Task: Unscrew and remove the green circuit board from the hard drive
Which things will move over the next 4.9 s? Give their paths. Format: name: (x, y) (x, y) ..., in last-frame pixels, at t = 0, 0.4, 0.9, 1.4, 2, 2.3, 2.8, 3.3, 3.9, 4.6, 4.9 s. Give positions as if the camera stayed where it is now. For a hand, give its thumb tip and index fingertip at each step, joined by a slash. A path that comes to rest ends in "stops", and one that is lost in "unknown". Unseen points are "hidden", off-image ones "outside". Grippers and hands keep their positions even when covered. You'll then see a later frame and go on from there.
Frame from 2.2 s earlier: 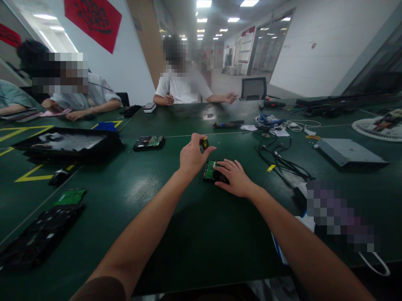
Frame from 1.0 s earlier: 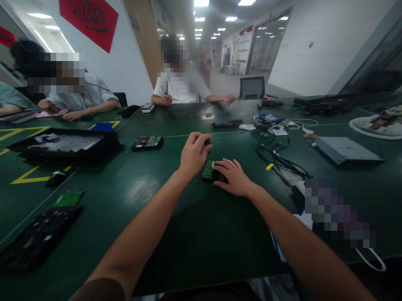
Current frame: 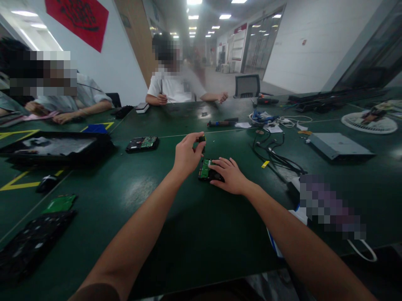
black and yellow screwdriver: (201, 141) (202, 144) (201, 148) (201, 150) (200, 151) (201, 150) (201, 149) stops
left hand: (204, 143)/(205, 134) (208, 140)/(203, 138) (202, 139)/(203, 140) (202, 139)/(207, 143) stops

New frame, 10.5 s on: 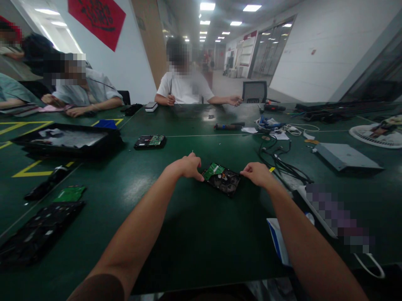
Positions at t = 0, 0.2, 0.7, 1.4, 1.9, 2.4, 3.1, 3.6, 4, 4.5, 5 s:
black and yellow screwdriver: (192, 154) (199, 157) (199, 158) (204, 159) (209, 170) (208, 170) (208, 169) (208, 169) (207, 169) (202, 169) (202, 169)
black hard drive with green circuit board: (222, 180) (222, 180) (222, 179) (224, 182) (226, 185) (225, 185) (225, 185) (225, 187) stops
left hand: (203, 180)/(201, 168) (204, 187)/(203, 173) (204, 187)/(205, 172) (205, 183)/(208, 170) (210, 183)/(215, 171) (210, 183)/(214, 171) (211, 183)/(214, 170) (210, 184)/(215, 171) (211, 183)/(215, 172) (210, 180)/(212, 170) (211, 179)/(212, 169)
right hand: (242, 172)/(245, 174) (242, 171)/(244, 172) (243, 170)/(244, 171) (234, 169)/(235, 170) (219, 173)/(218, 174) (214, 173)/(213, 176) (214, 174)/(213, 176) (218, 173)/(215, 173) (216, 176)/(213, 175) (217, 178)/(213, 176) (224, 171)/(221, 168)

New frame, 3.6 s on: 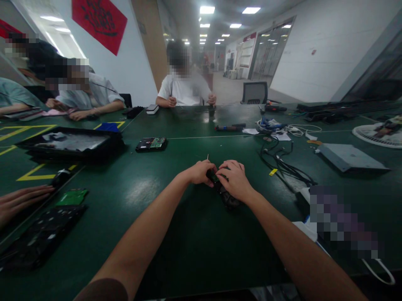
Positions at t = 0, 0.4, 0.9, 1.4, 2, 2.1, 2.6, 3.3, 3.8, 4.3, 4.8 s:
black and yellow screwdriver: (209, 171) (208, 171) (204, 171) (204, 171) (204, 172) (204, 172) (203, 173) (196, 168) (196, 167) (197, 165) (200, 163)
left hand: (212, 186)/(216, 173) (213, 186)/(216, 174) (212, 182)/(214, 172) (212, 181)/(214, 171) (212, 179)/(214, 170) (212, 179)/(214, 170) (211, 182)/(213, 171) (201, 171)/(205, 168) (201, 170)/(203, 169) (203, 167)/(205, 165) (206, 165)/(207, 159)
right hand: (220, 175)/(217, 175) (218, 178)/(215, 177) (219, 181)/(215, 178) (226, 173)/(222, 170) (238, 163)/(236, 162) (242, 161)/(240, 162) (241, 161)/(238, 167) (243, 162)/(240, 169) (246, 162)/(243, 170) (238, 165)/(234, 164) (233, 170)/(227, 168)

